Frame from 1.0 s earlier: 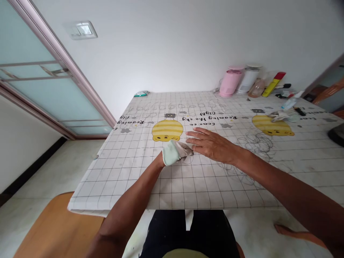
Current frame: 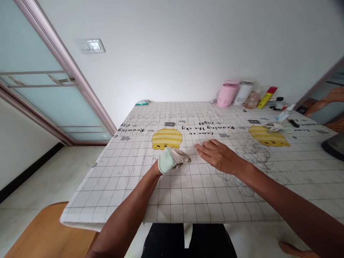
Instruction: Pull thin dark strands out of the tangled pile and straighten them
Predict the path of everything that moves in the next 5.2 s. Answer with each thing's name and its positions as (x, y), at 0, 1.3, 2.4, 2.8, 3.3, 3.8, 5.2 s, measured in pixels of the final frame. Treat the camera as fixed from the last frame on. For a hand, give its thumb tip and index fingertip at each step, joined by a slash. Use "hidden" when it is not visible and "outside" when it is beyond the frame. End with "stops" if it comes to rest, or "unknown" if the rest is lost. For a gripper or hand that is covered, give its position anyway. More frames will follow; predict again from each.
thin dark wire strand: (191, 153) (185, 146) (187, 148) (187, 148) (165, 133) (155, 127) hidden
left hand: (190, 158)/(190, 161) (182, 144)/(182, 141) (185, 152)/(187, 155) (179, 155)/(183, 160) (188, 170)/(186, 173) (188, 172)/(184, 178) (184, 167)/(185, 172)
right hand: (204, 153)/(198, 154) (189, 149)/(184, 150) (193, 150)/(188, 148) (194, 150)/(189, 149) (167, 137)/(167, 138) (157, 130)/(156, 131) (228, 143)/(229, 146)

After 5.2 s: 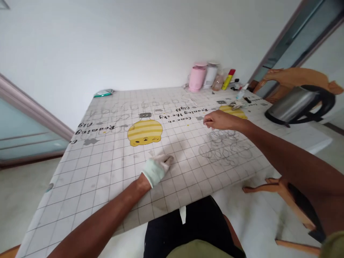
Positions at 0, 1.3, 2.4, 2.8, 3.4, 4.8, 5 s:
thin dark wire strand: hidden (201, 145) (232, 126) (184, 126) (161, 135) (161, 139) (159, 142)
left hand: (170, 158)/(172, 161) (169, 157)/(170, 158) (170, 147)/(170, 147) unknown
right hand: (206, 125)/(207, 128) (205, 149)/(204, 148) (232, 123)/(234, 129) (188, 120)/(188, 127) (164, 134)/(168, 140) (165, 141)/(163, 141) (166, 143)/(159, 145)

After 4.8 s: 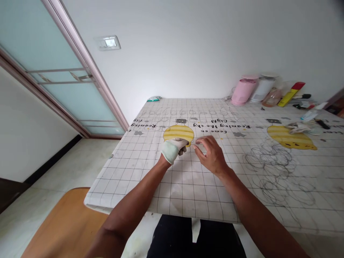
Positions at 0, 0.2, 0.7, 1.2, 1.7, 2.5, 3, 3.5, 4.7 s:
thin dark wire strand: (192, 144) (190, 146) (190, 147) (189, 150) (191, 146) (186, 148) (189, 149) (185, 158) (185, 127)
left hand: (188, 142)/(189, 146) (189, 145)/(188, 149) (187, 148)/(187, 152) (182, 149)/(182, 155) (183, 146)/(182, 153) (183, 141)/(185, 143) (180, 138)/(183, 140) (184, 146)/(185, 146) unknown
right hand: (195, 147)/(194, 146) (196, 149)/(189, 149) (194, 147)/(195, 153) (196, 151)/(198, 157) (199, 148)/(199, 153) (187, 149)/(190, 156) (192, 151)/(200, 157) (187, 160)/(198, 165) (185, 129)/(189, 133)

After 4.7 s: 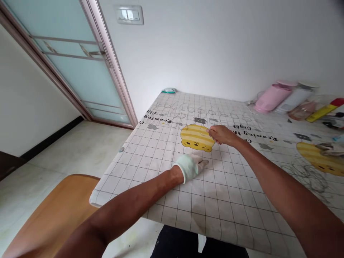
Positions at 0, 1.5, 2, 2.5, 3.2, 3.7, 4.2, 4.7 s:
thin dark wire strand: hidden hidden hidden (325, 194) (305, 157) outside outside outside
tangled pile of dark strands: (306, 178) (306, 178) (306, 178) (306, 178) (300, 185) (312, 187) (328, 194) (328, 194)
right hand: (208, 131)/(212, 137) (253, 133)/(257, 136) (295, 222)/(279, 199) (335, 211)/(316, 194) (304, 154)/(308, 154) outside outside outside

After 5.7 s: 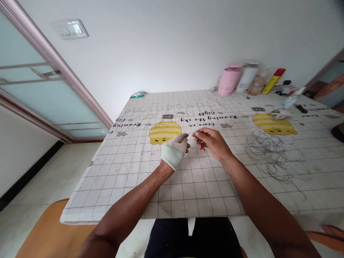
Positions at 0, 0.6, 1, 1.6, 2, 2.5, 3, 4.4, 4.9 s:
thin dark wire strand: (191, 135) (190, 140) (190, 139) (189, 139) (192, 142) (194, 154) (188, 144) (189, 147) (187, 149)
left hand: (185, 139)/(190, 136) (184, 143)/(189, 142) (186, 140)/(189, 140) (184, 139)/(185, 142) (190, 147)/(191, 151) (194, 164)/(194, 167) (188, 142)/(188, 148) (182, 137)/(184, 133) (182, 138)/(181, 136)
right hand: (196, 133)/(195, 137) (194, 140)/(192, 147) (193, 141)/(191, 146) (193, 138)/(190, 140) (198, 136)/(192, 134) (195, 144)/(195, 152) (190, 145)/(190, 151) (192, 147)/(200, 155) (189, 153)/(199, 160)

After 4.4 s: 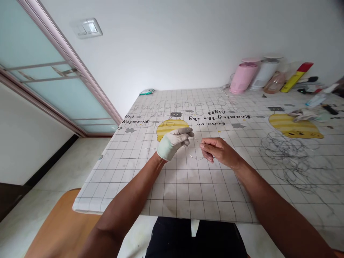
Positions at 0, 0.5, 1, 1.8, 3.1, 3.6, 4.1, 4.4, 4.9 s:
thin dark wire strand: (197, 146) (195, 148) (194, 143) (194, 143) (197, 139) (198, 141) (200, 143) (201, 140) (199, 140)
left hand: (191, 135)/(192, 131) (190, 136)/(189, 134) (187, 130)/(186, 131) (192, 137)/(195, 141) (195, 142)/(199, 144) (198, 144)/(200, 149) (200, 147)/(202, 152) (197, 145)/(198, 152) (195, 143)/(198, 147)
right hand: (201, 146)/(209, 155) (197, 152)/(208, 160) (198, 148)/(208, 157) (197, 146)/(204, 153) (202, 140)/(198, 144) (203, 139)/(200, 140) (201, 141)/(201, 143) (215, 127)/(207, 132) (202, 138)/(202, 142)

